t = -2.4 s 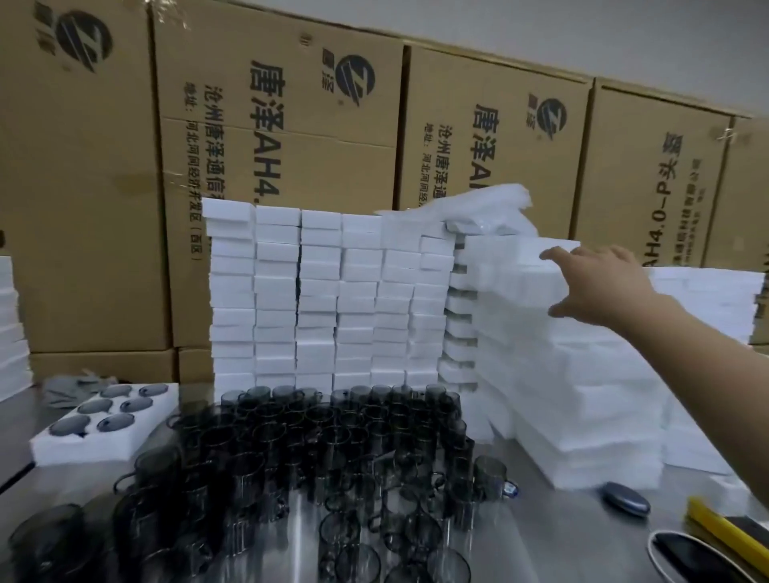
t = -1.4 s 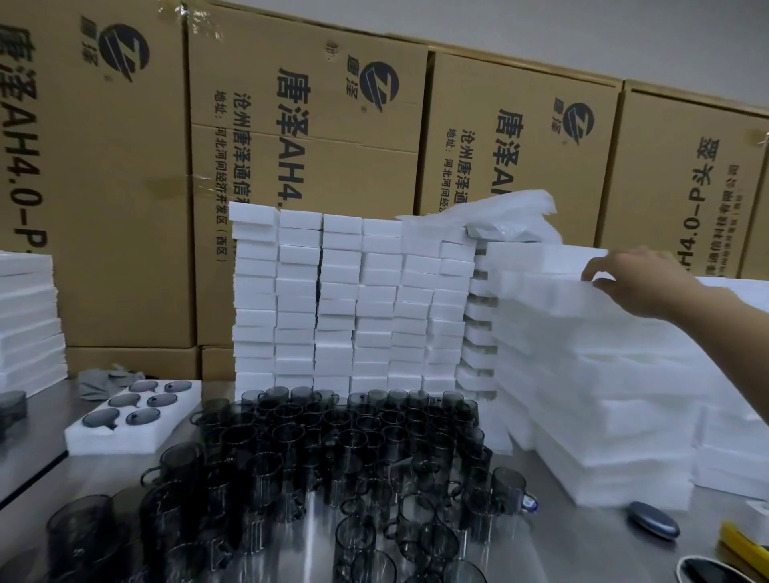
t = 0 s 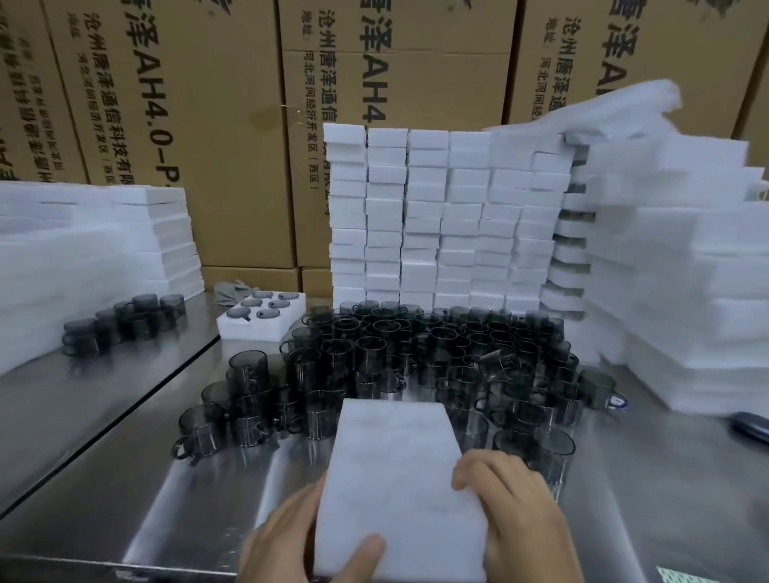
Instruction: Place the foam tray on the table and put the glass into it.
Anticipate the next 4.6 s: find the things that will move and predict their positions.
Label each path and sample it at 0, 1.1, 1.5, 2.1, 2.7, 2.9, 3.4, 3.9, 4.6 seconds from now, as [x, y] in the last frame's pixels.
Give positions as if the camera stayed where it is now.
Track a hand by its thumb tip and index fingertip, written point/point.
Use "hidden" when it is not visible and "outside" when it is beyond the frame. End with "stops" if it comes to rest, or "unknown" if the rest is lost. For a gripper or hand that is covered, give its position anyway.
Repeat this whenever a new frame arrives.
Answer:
smoky gray glass mug: [517, 445] [530, 462] [523, 410] [446, 326] [436, 308] [440, 329] [440, 313] [440, 321] [452, 326]

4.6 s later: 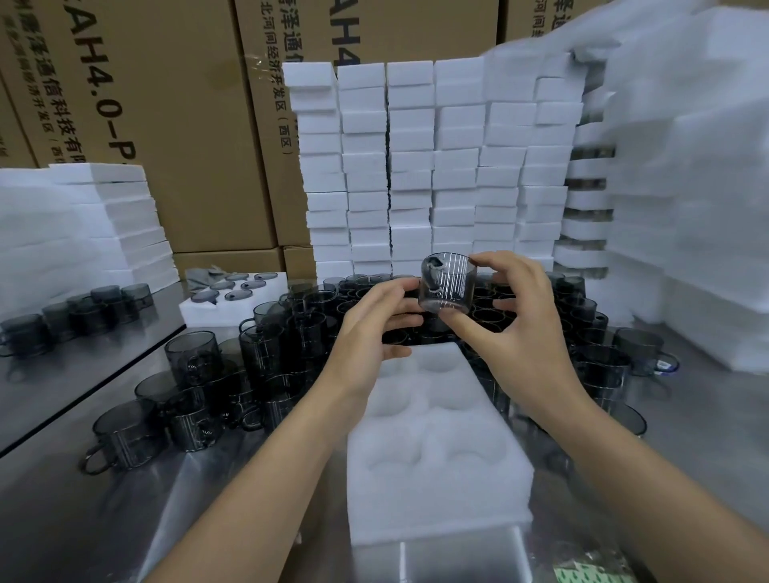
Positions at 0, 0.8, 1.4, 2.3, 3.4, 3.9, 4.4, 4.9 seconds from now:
smoky gray glass mug: [447, 282] [440, 317] [416, 321] [383, 350] [394, 365] hidden hidden hidden
smoky gray glass mug: [439, 310] [439, 310] [439, 310] [439, 310] [439, 310] [439, 310] [438, 310] [414, 251]
left hand: [397, 285]/[420, 279] [426, 298]/[425, 287] [432, 320]/[413, 283] [395, 361]/[399, 332] [436, 391]/[402, 327] [426, 335]/[425, 333] [456, 307]/[419, 307] [430, 276]/[385, 236]
right hand: [444, 307]/[468, 262] [431, 340]/[439, 281] [436, 322]/[435, 284] [443, 354]/[430, 341] [439, 357]/[427, 349] stops

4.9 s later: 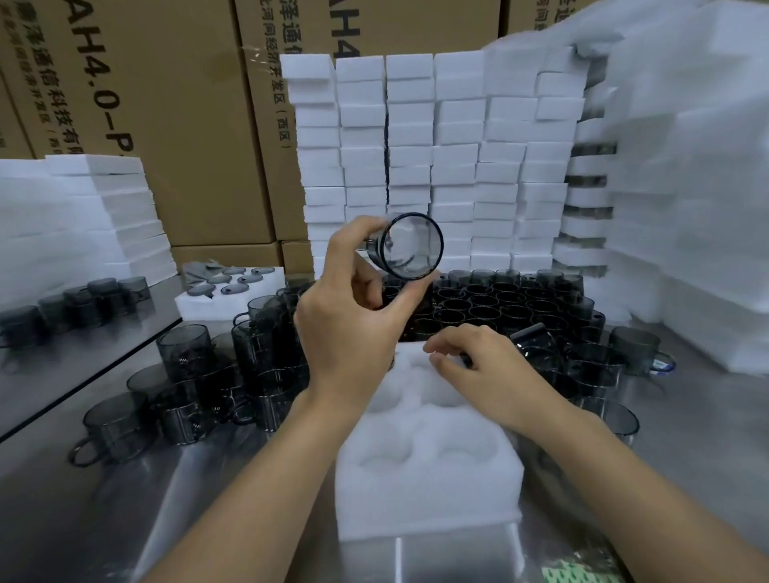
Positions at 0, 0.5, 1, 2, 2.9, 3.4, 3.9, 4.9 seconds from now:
smoky gray glass mug: [407, 246] [355, 205] [374, 250] [429, 287] [434, 295] [434, 304] [431, 342] [430, 347]
left hand: [423, 272]/[378, 230] [384, 229]/[328, 202] [362, 240]/[412, 273] [430, 278]/[429, 268] [418, 283]/[422, 272] [414, 277]/[431, 285] [439, 345]/[429, 301] [423, 352]/[432, 310]
right hand: [433, 351]/[422, 346] [436, 353]/[423, 349] [436, 354]/[423, 353] [433, 317]/[452, 277] [432, 317]/[458, 294] [423, 334]/[457, 297] [464, 336]/[446, 306] [455, 338]/[441, 337]

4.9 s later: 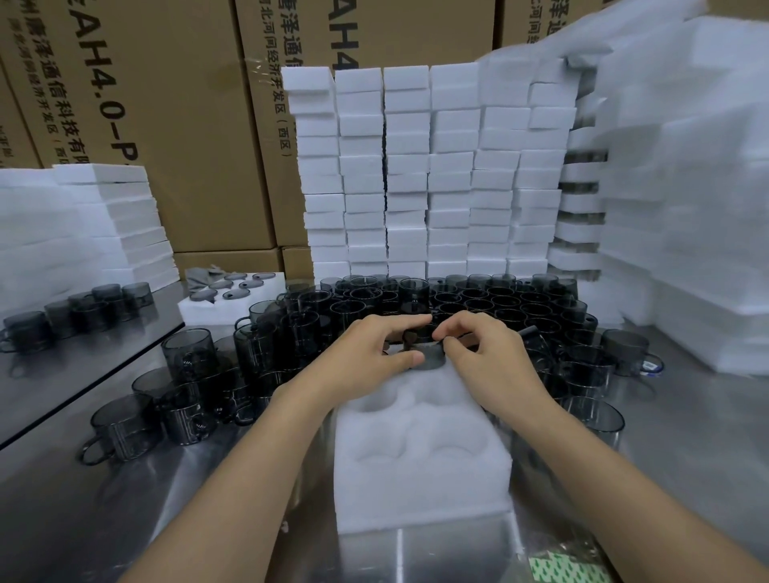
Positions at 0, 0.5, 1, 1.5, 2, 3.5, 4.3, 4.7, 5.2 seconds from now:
smoky gray glass mug: [348, 316] [348, 316] [350, 311] [365, 303] [382, 266] [427, 278] [427, 280] [430, 278] [431, 296]
left hand: [418, 354]/[427, 313] [421, 359]/[428, 320] [368, 316]/[371, 289] [371, 294]/[375, 300] [359, 256]/[376, 259] [415, 279]/[413, 268] [417, 273]/[410, 270] [404, 262]/[407, 257] [428, 299]/[417, 265]
right hand: [449, 341]/[435, 339] [423, 354]/[436, 353] [432, 347]/[432, 344] [435, 347]/[431, 345] [434, 343]/[429, 341] [425, 311]/[450, 270] [459, 275]/[419, 300] [447, 288]/[424, 290] [446, 294]/[443, 273]

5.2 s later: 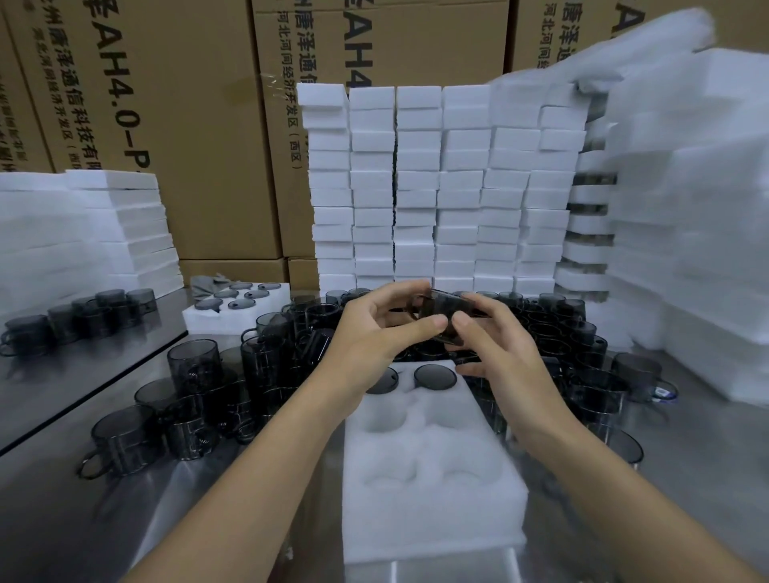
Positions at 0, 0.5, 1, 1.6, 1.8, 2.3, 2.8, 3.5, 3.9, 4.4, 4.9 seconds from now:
smoky gray glass mug: [446, 315] [439, 364] [445, 388] [444, 401] [444, 407] stops
smoky gray glass mug: hidden hidden hidden [369, 320] [369, 320] [330, 328] [362, 293] [360, 148] [351, 225] [352, 239] [381, 247]
left hand: [442, 318]/[430, 282] [421, 329]/[437, 321] [448, 372]/[442, 356] [445, 406]/[439, 383] [449, 422]/[435, 404] [344, 326]/[337, 311] [373, 294]/[364, 290] [355, 165]/[318, 142] [345, 215]/[384, 242] [340, 227]/[381, 258] [371, 228]/[406, 263]
right hand: [462, 314]/[457, 291] [432, 363]/[443, 339] [439, 390]/[433, 349] [448, 411]/[432, 372] [445, 422]/[439, 400] [436, 409]/[432, 391] [439, 399]/[427, 378] [431, 395]/[426, 382] [431, 394]/[426, 379] [434, 391]/[430, 383] [426, 372]/[427, 372]

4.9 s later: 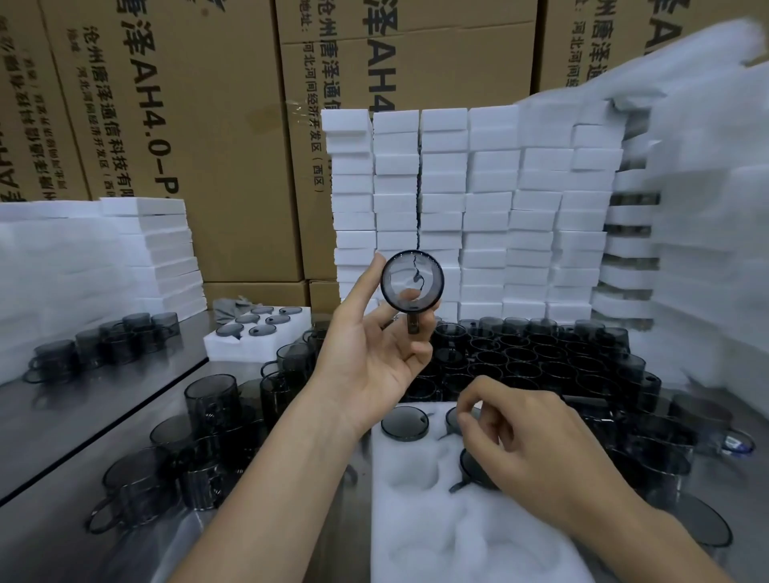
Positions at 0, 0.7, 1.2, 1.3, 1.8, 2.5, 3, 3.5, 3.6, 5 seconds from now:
smoky gray glass mug: [412, 282] [497, 307] [477, 322] [460, 339] [422, 447] [407, 461] [413, 459] [420, 467] [413, 470] [413, 470]
left hand: [401, 262]/[439, 298] [452, 298]/[474, 309] [465, 321]/[466, 311] [469, 328]/[466, 309] [455, 465]/[428, 415] [449, 494]/[410, 443] [463, 472]/[391, 465] [476, 448]/[449, 390] [409, 396]/[398, 355] [501, 286]/[483, 253]
right hand: [463, 423]/[464, 422] [502, 334]/[498, 313] [514, 318]/[462, 355] [502, 332]/[471, 358] [504, 344]/[492, 361] [472, 393]/[471, 407] [469, 400]/[469, 415] [467, 405]/[466, 419] [462, 408]/[466, 423] [460, 407]/[466, 422]

